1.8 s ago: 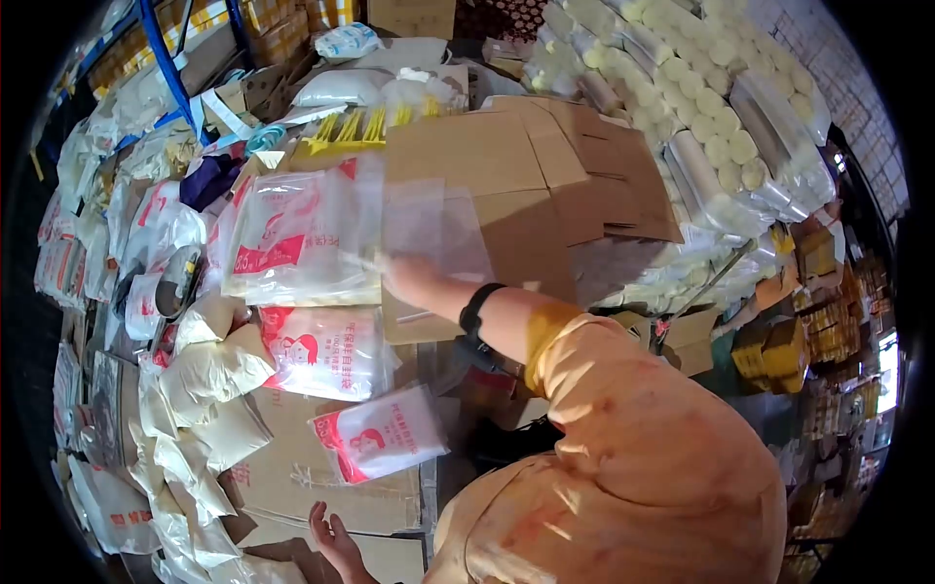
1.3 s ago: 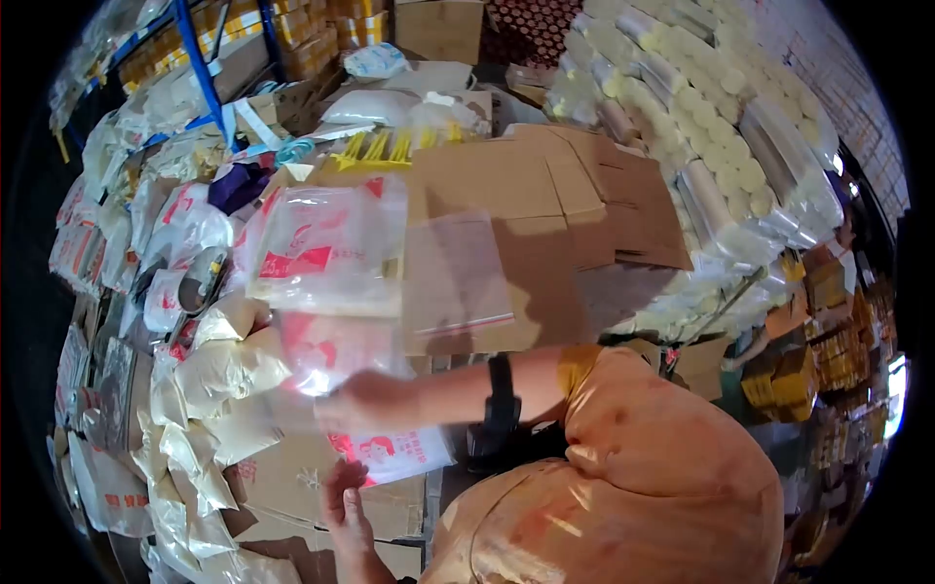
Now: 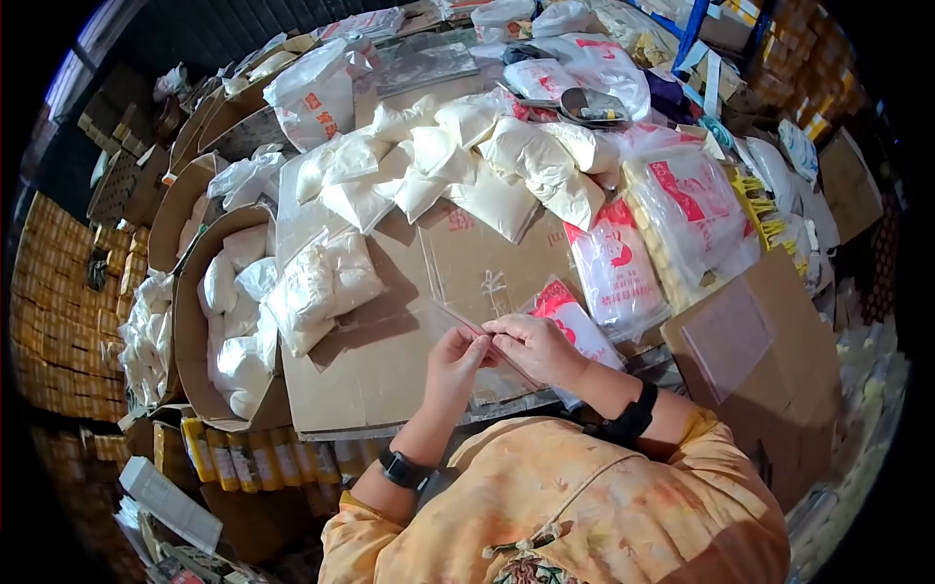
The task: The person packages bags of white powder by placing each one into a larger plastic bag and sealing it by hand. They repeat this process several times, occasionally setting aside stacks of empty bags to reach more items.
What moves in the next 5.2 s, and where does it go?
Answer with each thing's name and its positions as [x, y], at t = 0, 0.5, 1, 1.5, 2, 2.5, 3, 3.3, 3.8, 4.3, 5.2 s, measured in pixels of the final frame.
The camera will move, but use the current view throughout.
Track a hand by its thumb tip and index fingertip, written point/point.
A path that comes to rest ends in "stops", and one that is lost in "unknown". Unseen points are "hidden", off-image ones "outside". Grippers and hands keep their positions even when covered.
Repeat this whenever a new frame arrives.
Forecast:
clear zip bag: [485, 345] [478, 348] [475, 356] [461, 318] [386, 371] [375, 359] [380, 351] [357, 355] [360, 353] [347, 355] [433, 328]
bag of white powder: [571, 197] [571, 197] [571, 197] [571, 197] [569, 192] [517, 269] [478, 344] [470, 346] [462, 319] [451, 327] [487, 342]
left hand: [482, 336]/[484, 344] [479, 346]/[483, 349] [473, 350]/[484, 360] [419, 363]/[415, 364] [351, 400]/[350, 404] [343, 379]/[342, 380] [347, 376]/[344, 381] [321, 380]/[320, 385] [328, 381]/[324, 388] [325, 373]/[320, 381] [451, 341]/[445, 338]
right hand: [500, 339]/[490, 327] [497, 351]/[484, 343] [477, 363]/[483, 358] [501, 300]/[512, 300] [576, 215]/[595, 221] [512, 303]/[519, 303] [480, 322]/[502, 316] [465, 328]/[473, 332] [483, 311]/[490, 292] [458, 328]/[467, 321] [481, 338]/[495, 324]

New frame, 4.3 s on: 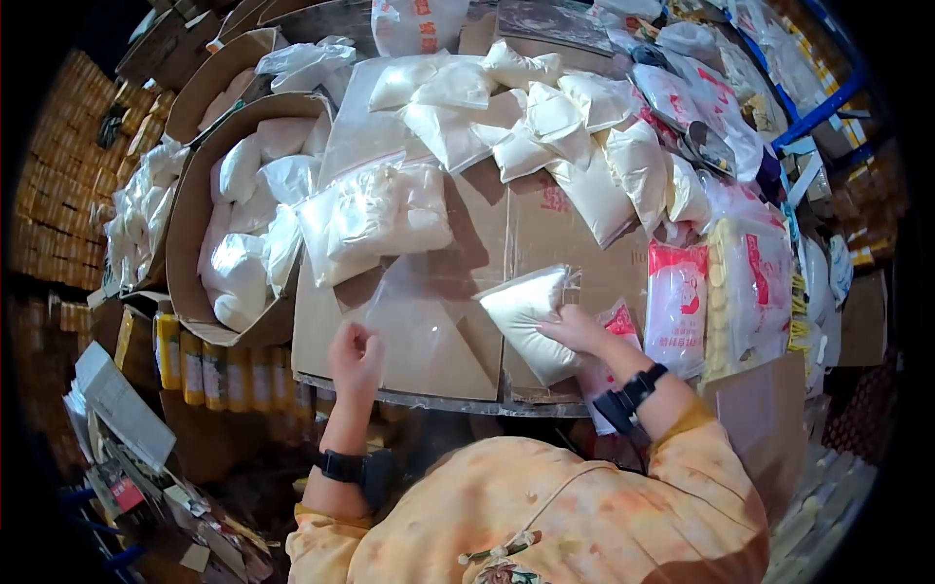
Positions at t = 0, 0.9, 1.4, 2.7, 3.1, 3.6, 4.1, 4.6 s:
clear zip bag: [409, 321] [501, 310] [517, 315] [540, 321] [518, 304] [531, 307] [522, 351] [532, 351]
bag of white powder: [532, 321] [564, 344] [556, 347] [541, 344] [515, 322] [520, 325] [532, 362] [547, 360]
left hand: [374, 335]/[367, 344] [517, 330]/[510, 324] [536, 299]/[531, 299] [507, 333]/[504, 330] [483, 321]/[477, 321] [487, 328]/[488, 324] [493, 358]/[501, 355] [482, 337]/[488, 355]
right hand: [541, 327]/[546, 319] [551, 340]/[565, 328] [560, 320]/[560, 326] [558, 342]/[559, 348] [546, 315]/[541, 316] [536, 347]/[542, 334] [539, 333]/[523, 336] [576, 347]/[576, 366]

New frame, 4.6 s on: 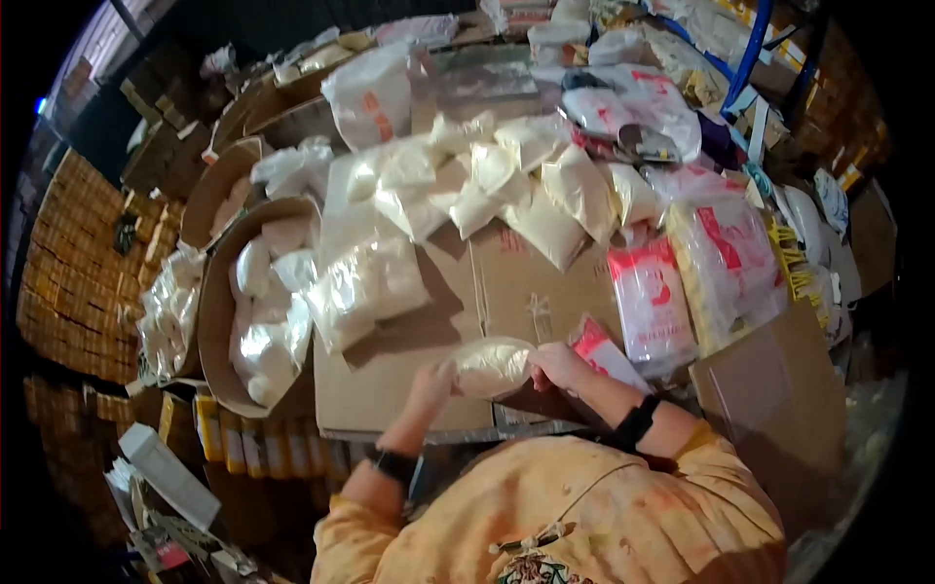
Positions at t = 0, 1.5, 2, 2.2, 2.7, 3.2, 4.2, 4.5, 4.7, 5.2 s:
clear zip bag: [492, 368] [507, 376] [510, 376] [512, 374] [506, 382] [511, 379] [492, 370] stops
bag of white powder: [492, 368] [505, 377] [508, 378] [510, 377] [504, 385] [510, 382] [490, 371] stops
left hand: [449, 364]/[459, 379] [479, 410]/[481, 409] [478, 407]/[479, 408] [479, 406]/[478, 402] [470, 372]/[468, 371] [474, 386]/[472, 378] [459, 376]/[461, 364] [461, 349]/[462, 345] [445, 359]/[447, 356] [467, 360]/[466, 352]
right hand: [530, 356]/[534, 373] [534, 380]/[540, 380] [550, 364]/[554, 363] [548, 370]/[550, 368] [550, 379]/[551, 378] [544, 376]/[547, 374] [535, 369]/[534, 367] [534, 367]/[534, 365] [538, 367]/[541, 366] [503, 347]/[504, 342]

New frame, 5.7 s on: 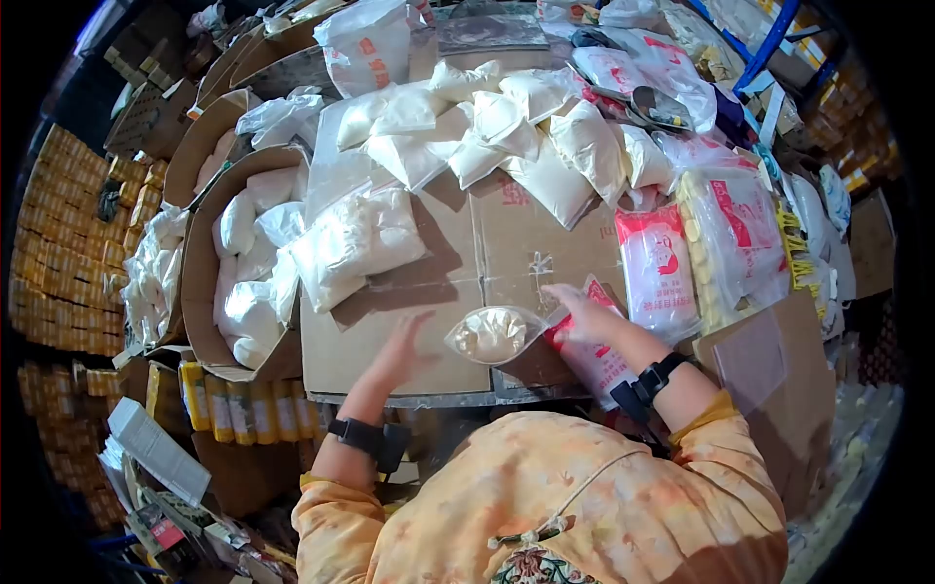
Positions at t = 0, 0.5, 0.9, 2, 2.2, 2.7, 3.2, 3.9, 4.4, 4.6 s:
clear zip bag: [495, 334] [493, 333] [482, 331] [456, 330] [454, 332] stops
bag of white powder: [494, 334] [493, 333] [484, 328] [455, 326] [453, 328] stops
left hand: [434, 359]/[432, 314] [474, 354]/[484, 331] [461, 335]/[467, 328] [440, 336]/[442, 335] [441, 338]/[443, 336] [436, 338]/[438, 339] [442, 341]/[443, 340] stops
right hand: [557, 329]/[547, 296] [517, 339]/[508, 315] [518, 326]/[510, 324] [456, 333]/[456, 326] [449, 334]/[455, 332] [441, 335]/[450, 329] [446, 329]/[454, 323] [445, 336]/[457, 325] stops

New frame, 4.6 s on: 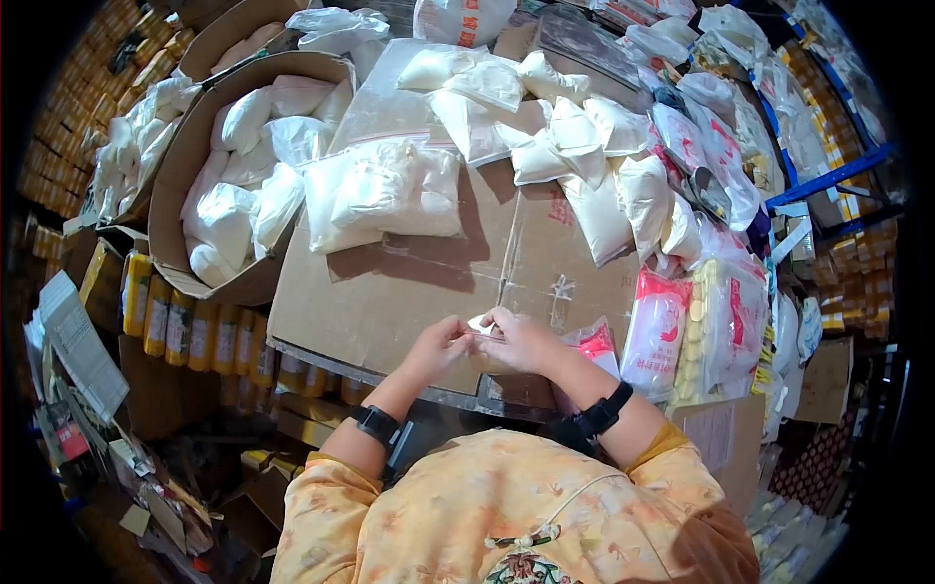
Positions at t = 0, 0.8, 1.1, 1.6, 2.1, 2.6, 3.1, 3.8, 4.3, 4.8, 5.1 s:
clear zip bag: [481, 339] [494, 340] [513, 344] [536, 352] [543, 352] [517, 344] [478, 332] [349, 265] [345, 273] stops
clear zip bag: [707, 435] [707, 435] [707, 435] [707, 435] [707, 435] [707, 435] [707, 435] [707, 435] [716, 441] [657, 382] [570, 363]
bag of white powder: [481, 334] [494, 340] [509, 344] [531, 355] [538, 354] [513, 343] [475, 332] [349, 269] [345, 277] stops
left hand: [471, 338]/[469, 339] [469, 337]/[467, 335] [467, 332]/[466, 333] [546, 355]/[552, 339] [546, 359]/[543, 352] [473, 353]/[462, 346] [462, 364]/[470, 332] [352, 312]/[341, 271] [559, 362]/[585, 340] [613, 405]/[615, 381] [567, 379]/[570, 374]
right hand: [483, 340]/[489, 329] [512, 340]/[517, 338] [576, 348]/[578, 345] [580, 354]/[577, 347] [584, 354]/[581, 353] [585, 350]/[584, 350] [475, 345]/[475, 315] [694, 402]/[710, 396] [684, 443]/[699, 433] [673, 365]/[668, 366] [570, 367]/[562, 363]

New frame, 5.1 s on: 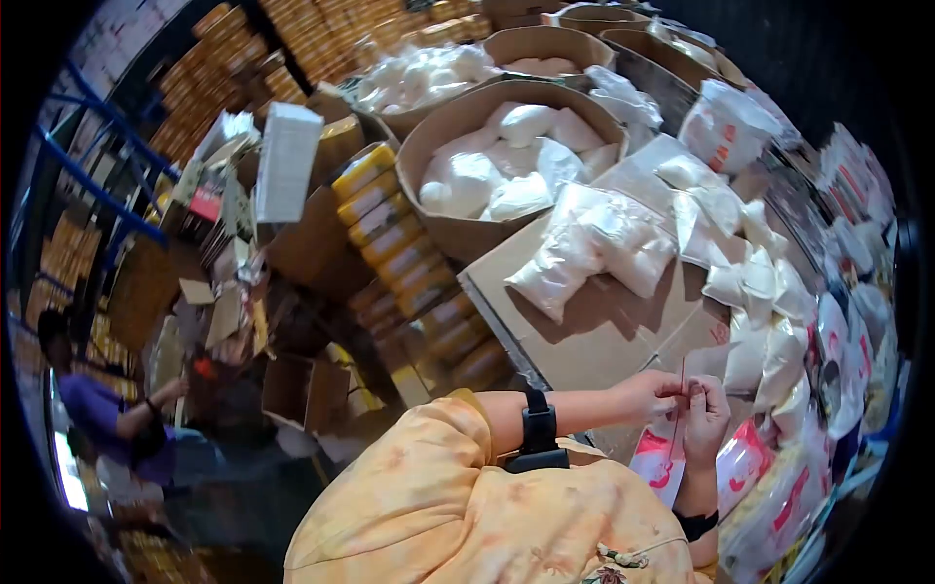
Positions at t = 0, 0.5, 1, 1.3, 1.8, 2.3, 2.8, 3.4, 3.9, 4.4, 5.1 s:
clear zip bag: [690, 394] [667, 345] [705, 395] [707, 406] [710, 424] [710, 425] [712, 422] [693, 409] [666, 345] [575, 324] [580, 303]
bag of white powder: [782, 358] [782, 358] [782, 358] [782, 358] [782, 358] [782, 358] [782, 358] [782, 358] [782, 358] [781, 368] [699, 394]
left hand: [683, 402]/[685, 402] [672, 367]/[673, 370] [693, 397]/[691, 400] [694, 407]/[691, 407] [702, 414]/[699, 416] [701, 421]/[697, 425] [700, 417]/[696, 421] [685, 405]/[676, 416] [629, 334]/[633, 332] [544, 325]/[543, 320] [559, 292]/[559, 286]
right hand: [690, 393]/[687, 387] [680, 379]/[680, 363] [700, 409]/[698, 391] [704, 418]/[705, 401] [708, 423]/[709, 406] [707, 428]/[703, 411] [701, 431]/[702, 412] [676, 415]/[670, 416] [709, 376]/[703, 381] [758, 396]/[756, 397] [739, 382]/[730, 379]

